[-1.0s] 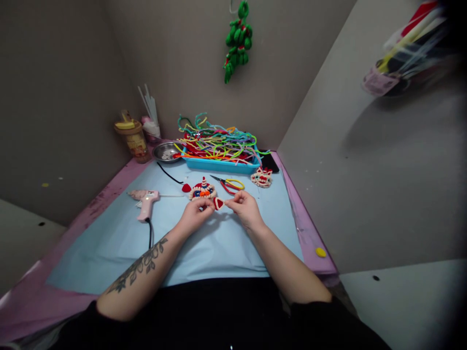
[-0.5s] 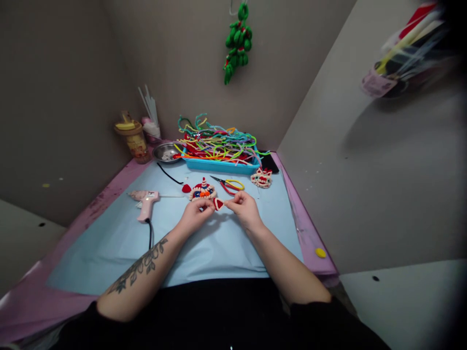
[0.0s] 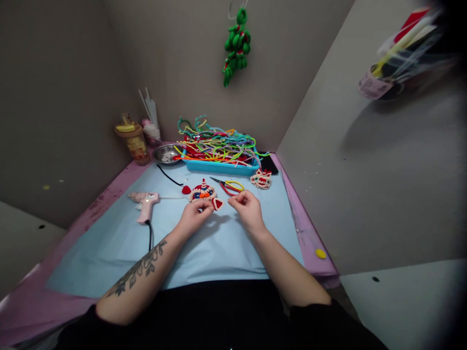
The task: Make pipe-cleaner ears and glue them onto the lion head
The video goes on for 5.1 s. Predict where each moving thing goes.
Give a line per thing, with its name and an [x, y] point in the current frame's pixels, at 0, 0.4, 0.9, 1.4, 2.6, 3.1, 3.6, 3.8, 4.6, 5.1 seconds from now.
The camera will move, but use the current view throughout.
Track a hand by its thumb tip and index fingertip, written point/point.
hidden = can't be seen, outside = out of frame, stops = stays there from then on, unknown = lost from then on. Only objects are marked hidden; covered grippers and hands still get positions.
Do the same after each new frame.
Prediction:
red triangular pipe-cleaner ear with cream border: [217, 204] [217, 203] [219, 205] [219, 206] [221, 214] [220, 206] stops
left hand: [213, 207]/[213, 211] [213, 207]/[213, 210] [214, 209]/[215, 211] [214, 209]/[215, 211] [218, 216]/[221, 219] [214, 209]/[215, 212] [214, 209]/[216, 212] [215, 209]/[216, 212] [215, 210]/[216, 214] [216, 212]/[217, 216]
right hand: [229, 199]/[239, 202] [225, 205]/[224, 198] [225, 206]/[221, 203] [226, 206]/[223, 203] [222, 213]/[222, 212] [231, 204]/[228, 198] [224, 209]/[226, 208] [224, 209]/[226, 208] [217, 211]/[223, 198] [218, 210]/[223, 199]

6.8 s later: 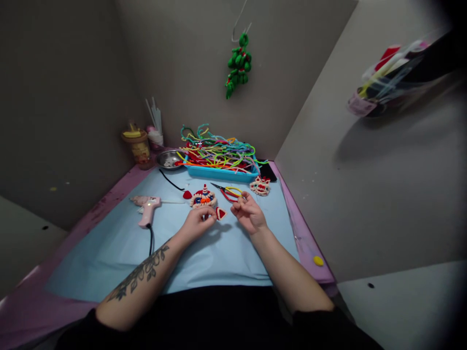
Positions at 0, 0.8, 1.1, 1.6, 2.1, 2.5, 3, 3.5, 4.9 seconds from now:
red triangular pipe-cleaner ear with cream border: [221, 214] [221, 213] [222, 213] [215, 206] [127, 202] [131, 212] [105, 216] [188, 189] [199, 197]
pink hot glue gun: [148, 206] [148, 206] [148, 206] [148, 206] [148, 206] [142, 209] [145, 197] [236, 189] [244, 189]
left hand: [215, 216]/[217, 220] [216, 217]/[217, 221] [217, 216]/[217, 221] [212, 211]/[211, 214] [128, 209]/[128, 209] [131, 217]/[134, 218] [105, 221]/[105, 221] [188, 191]/[188, 193] [194, 199]/[196, 200]
right hand: [240, 205]/[244, 195] [240, 195]/[241, 200] [249, 194]/[249, 204] [243, 195]/[244, 201] [193, 217]/[190, 215] [137, 221]/[139, 217] [133, 218]/[141, 208] [223, 196]/[229, 191] [233, 196]/[236, 193]

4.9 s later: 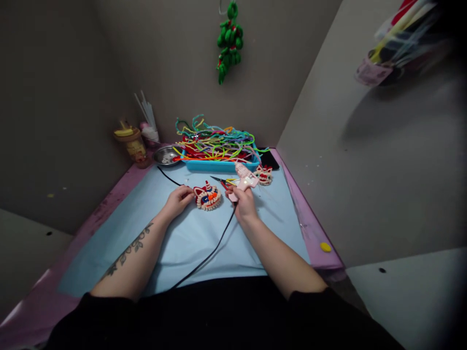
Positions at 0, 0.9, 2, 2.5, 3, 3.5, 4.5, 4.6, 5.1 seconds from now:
red triangular pipe-cleaner ear with cream border: [198, 193] [198, 191] [187, 188] [188, 188] [187, 187] [186, 187] [187, 188] [188, 189] [194, 187]
pink hot glue gun: [244, 180] [242, 180] [215, 197] [215, 197] [213, 198] [211, 200] [216, 193] [226, 189] [250, 181]
left hand: [194, 195]/[196, 196] [193, 194]/[194, 196] [187, 193]/[190, 190] [188, 193]/[191, 189] [187, 192]/[190, 189] [186, 192]/[188, 190] [186, 193]/[188, 194] [188, 194]/[189, 196] [191, 192]/[191, 192]
right hand: [233, 189]/[237, 185] [231, 192]/[233, 185] [206, 207]/[203, 196] [206, 207]/[203, 193] [205, 208]/[201, 194] [204, 210]/[196, 194] [207, 201]/[205, 199] [218, 193]/[215, 197] [247, 178]/[242, 183]

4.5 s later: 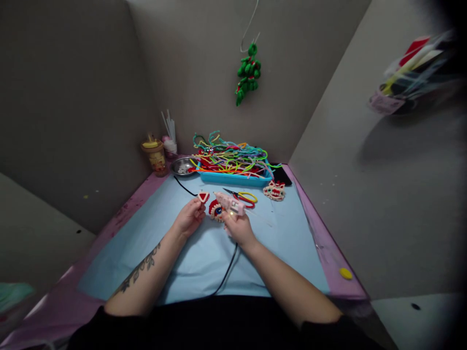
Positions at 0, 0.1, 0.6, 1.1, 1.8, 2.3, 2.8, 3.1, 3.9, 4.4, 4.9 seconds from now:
red triangular pipe-cleaner ear with cream border: [204, 197] [205, 199] [209, 197] [213, 201] stops
pink hot glue gun: [231, 204] [241, 201] [264, 195] [262, 195] [262, 194] [262, 195] [262, 194] [259, 195] [250, 199] [246, 200] [246, 200]
left hand: [203, 202]/[204, 203] [204, 204]/[205, 205] [206, 201]/[207, 202] [209, 204]/[211, 204] [211, 207]/[210, 206] [210, 206]/[211, 205] [211, 199]/[206, 202] [212, 198]/[210, 196] [213, 200]/[212, 199] stops
right hand: [222, 212]/[220, 210] [233, 204]/[230, 208] [261, 192]/[256, 196] [258, 192]/[254, 196] stops

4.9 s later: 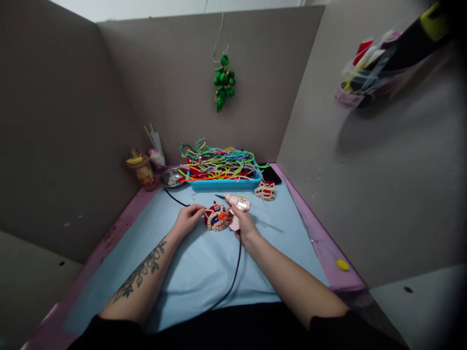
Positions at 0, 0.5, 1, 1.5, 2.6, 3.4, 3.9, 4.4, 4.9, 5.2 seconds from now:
left hand: [205, 210]/[206, 211] [204, 210]/[205, 209] [207, 211]/[208, 211] [203, 210]/[207, 209] [207, 209]/[203, 201] [203, 214]/[203, 211] [214, 221]/[216, 218] [215, 218]/[216, 217] [198, 214]/[199, 216] [133, 206]/[135, 208]

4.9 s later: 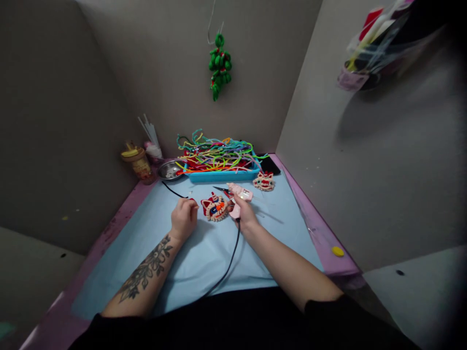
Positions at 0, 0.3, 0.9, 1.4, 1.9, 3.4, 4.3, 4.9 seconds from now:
left hand: [195, 206]/[196, 208] [130, 200]/[132, 201] [181, 198]/[179, 200] [156, 195]/[156, 194] [199, 204]/[204, 197] [203, 204]/[206, 196] [198, 205]/[203, 203] [161, 220]/[157, 217]

